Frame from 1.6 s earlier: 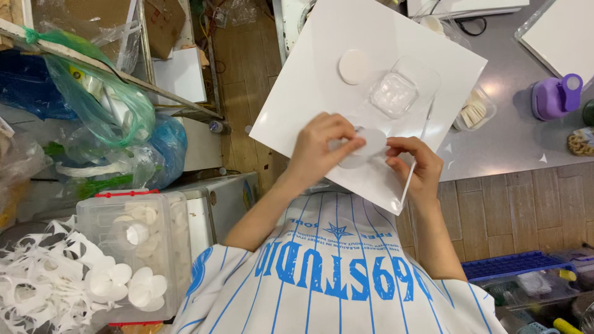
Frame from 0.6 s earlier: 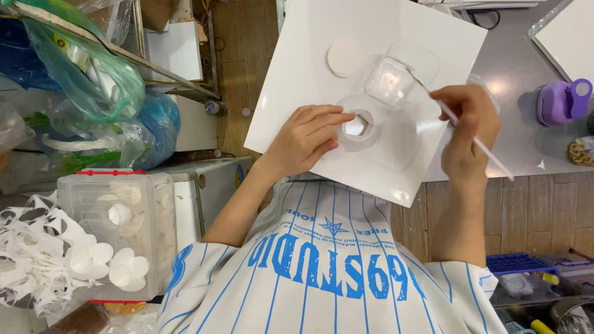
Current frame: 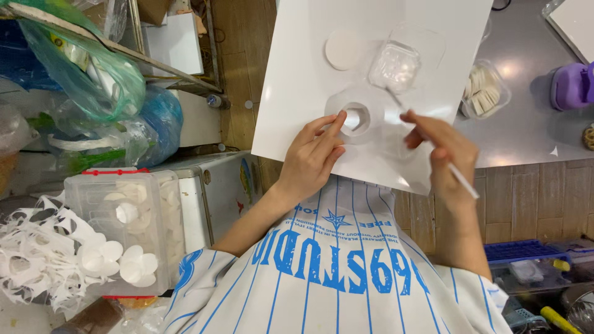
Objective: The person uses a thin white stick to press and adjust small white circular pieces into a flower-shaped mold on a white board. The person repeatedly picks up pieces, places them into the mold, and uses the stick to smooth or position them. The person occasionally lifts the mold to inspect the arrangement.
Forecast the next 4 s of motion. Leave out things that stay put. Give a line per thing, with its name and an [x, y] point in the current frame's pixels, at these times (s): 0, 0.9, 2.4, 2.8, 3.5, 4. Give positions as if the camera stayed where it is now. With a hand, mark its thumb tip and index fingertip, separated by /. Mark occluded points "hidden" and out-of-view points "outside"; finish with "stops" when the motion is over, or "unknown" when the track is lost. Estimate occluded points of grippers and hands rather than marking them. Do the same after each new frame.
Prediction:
thin white brush stick: [432, 142] [444, 176] [406, 150] [397, 121] [392, 113] [392, 113]
ring mold with white paper flower: [354, 119] [354, 111] [344, 102] stops
white paper disc: [397, 145] [397, 145] [352, 156] [346, 131] [338, 129] [337, 129]
left hand: [345, 147]/[343, 112] [344, 138]/[344, 103] [345, 155]/[344, 146] [339, 126]/[324, 120] [331, 120]/[316, 118] [332, 117]/[317, 116]
right hand: [440, 150]/[409, 118] [430, 154]/[415, 141] [361, 156]/[388, 162] [361, 124]/[382, 136] [353, 115]/[370, 129] [353, 118]/[370, 129]

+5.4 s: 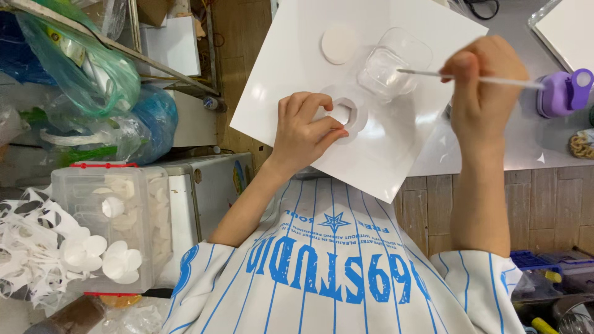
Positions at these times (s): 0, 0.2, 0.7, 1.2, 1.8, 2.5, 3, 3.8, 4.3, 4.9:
thin white brush stick: [471, 79] [434, 54] [405, 174] [397, 172] [424, 164] [437, 142] [391, 172] [403, 149] [405, 111] [403, 142]
white paper disc: hidden hidden hidden hidden hidden hidden hidden hidden [340, 44] [357, 140]
left hand: [347, 134]/[336, 130] [345, 135]/[338, 127] [345, 136]/[331, 126] [348, 136]/[337, 113] [342, 135]/[343, 96] [344, 134]/[336, 88] [348, 130]/[338, 89] [345, 52]/[334, 22] [342, 51]/[332, 31] [360, 154]/[344, 139]
right hand: [466, 47]/[447, 68] [408, 37]/[420, 57] [384, 158]/[393, 159] [376, 156]/[381, 156] [407, 147]/[409, 144] [430, 127]/[409, 113] [380, 155]/[373, 145] [392, 138]/[383, 128] [386, 107]/[382, 97] [374, 139]/[379, 126]

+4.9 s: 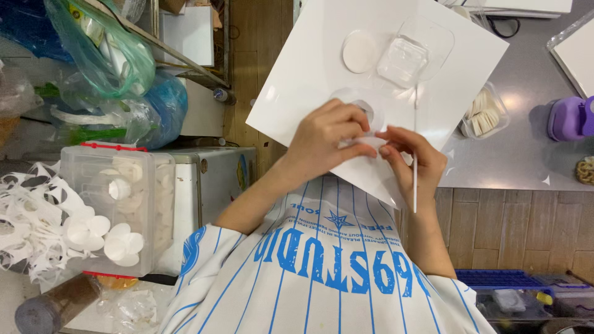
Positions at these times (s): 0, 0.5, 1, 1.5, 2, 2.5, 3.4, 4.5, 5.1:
thin white brush stick: [415, 148] [434, 152] [446, 152] [447, 147] stops
white paper disc: [369, 143] [392, 138] [407, 136] [406, 133] [409, 131] [402, 128] [399, 131] [405, 132] [405, 130]
left hand: [371, 157]/[357, 141] [365, 138]/[365, 100] [365, 133]/[362, 125] [363, 132]/[353, 136] [363, 135]/[351, 138] [368, 138]/[360, 131] [364, 137]/[359, 127] [361, 133]/[368, 99] [368, 134]/[374, 99]
right hand: [385, 144]/[392, 131] [405, 143]/[412, 134] [422, 139]/[428, 133] [421, 136]/[427, 130] [424, 134]/[431, 127] [418, 134]/[425, 126] [414, 134]/[420, 127] [421, 135]/[428, 128] [420, 133]/[427, 126]

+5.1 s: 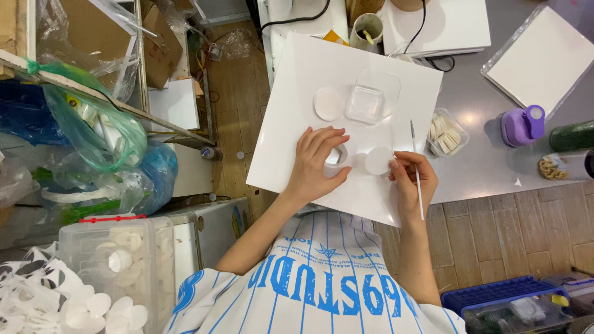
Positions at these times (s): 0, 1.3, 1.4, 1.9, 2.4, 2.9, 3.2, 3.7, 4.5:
thin white brush stick: [417, 170] [405, 173] [405, 171] [406, 166] [409, 165] [411, 165] [412, 165] [413, 165] [417, 165]
ring mold with white paper flower: [333, 155] [329, 154] [329, 151] [318, 150] [297, 155] [274, 159] [298, 165] [318, 174] [327, 168]
white paper disc: [379, 161] [365, 167] [366, 166] [367, 162] [369, 163] [373, 162] stops
left hand: [347, 170]/[345, 140] [328, 171]/[342, 137] [325, 168]/[339, 135] [323, 168]/[327, 130] [314, 144]/[311, 123] [301, 156]/[291, 131] [252, 152]/[302, 126] [280, 162]/[330, 132] [317, 187]/[325, 169]
right hand: [392, 162]/[396, 155] [380, 167]/[383, 159] [379, 167]/[382, 159] [381, 163]/[384, 156] [383, 162]/[387, 155] [386, 161]/[390, 155] stops

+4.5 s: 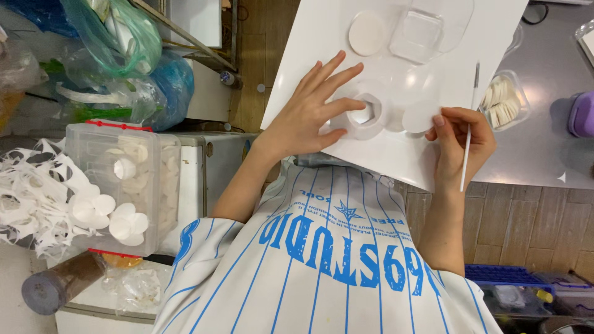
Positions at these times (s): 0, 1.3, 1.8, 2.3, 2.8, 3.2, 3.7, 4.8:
thin white brush stick: [470, 127] [417, 126] [416, 126] [414, 120] [413, 120] [414, 121] [420, 115] [405, 111]
ring mold with white paper flower: [363, 110] [368, 97] [368, 97] [368, 97] [368, 97] [368, 97] [369, 98] [371, 101]
white paper disc: [420, 118] [366, 126] [367, 126] [366, 126] [365, 126] [364, 127] [365, 127] [363, 122]
left hand: [343, 131]/[360, 111] [357, 118]/[345, 122] [357, 117]/[346, 121] [356, 116]/[345, 122] [356, 119]/[344, 126] [356, 121]/[344, 125] [368, 120]/[363, 115] [367, 121]/[360, 113]
right hand: [438, 116]/[444, 112] [383, 114]/[407, 127] [384, 110]/[402, 127] [381, 109]/[401, 127] [380, 111]/[398, 128] [377, 112]/[396, 127] [376, 111]/[395, 118] [384, 123]/[389, 124]

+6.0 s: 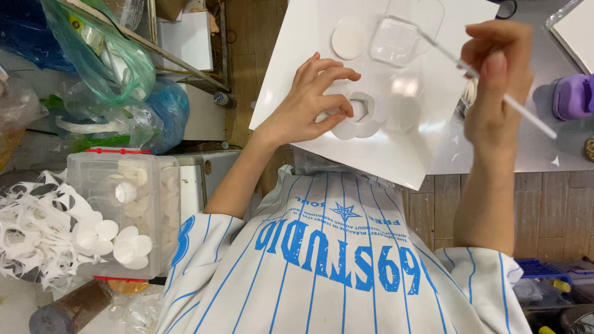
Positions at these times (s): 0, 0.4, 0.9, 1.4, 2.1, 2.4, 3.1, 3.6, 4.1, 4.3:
thin white brush stick: [484, 83] [449, 20] [408, 168] [397, 172] [417, 158] [426, 155] [445, 138] [405, 124] [400, 120] [399, 119]
ring mold with white paper flower: [358, 109] [358, 113] [354, 106] [355, 107] [351, 107] [351, 107] [357, 97] stops
white paper disc: hidden hidden hidden hidden hidden [341, 35] [398, 125] [356, 124] stops
left hand: [345, 120]/[341, 118] [351, 127]/[342, 122] [355, 128]/[347, 123] [359, 129]/[348, 125] [345, 64]/[339, 20] [348, 60]/[341, 13] [360, 127]/[359, 98] [352, 117]/[340, 119] [345, 110]/[336, 116] [346, 111]/[336, 118]
right hand: [498, 52]/[473, 33] [427, 3]/[421, 21] [392, 150]/[396, 149] [385, 158]/[387, 156] [406, 141]/[414, 136] [419, 138]/[415, 131] [413, 118]/[420, 122] [370, 120]/[386, 95] [370, 113]/[386, 89] [368, 114]/[384, 88]

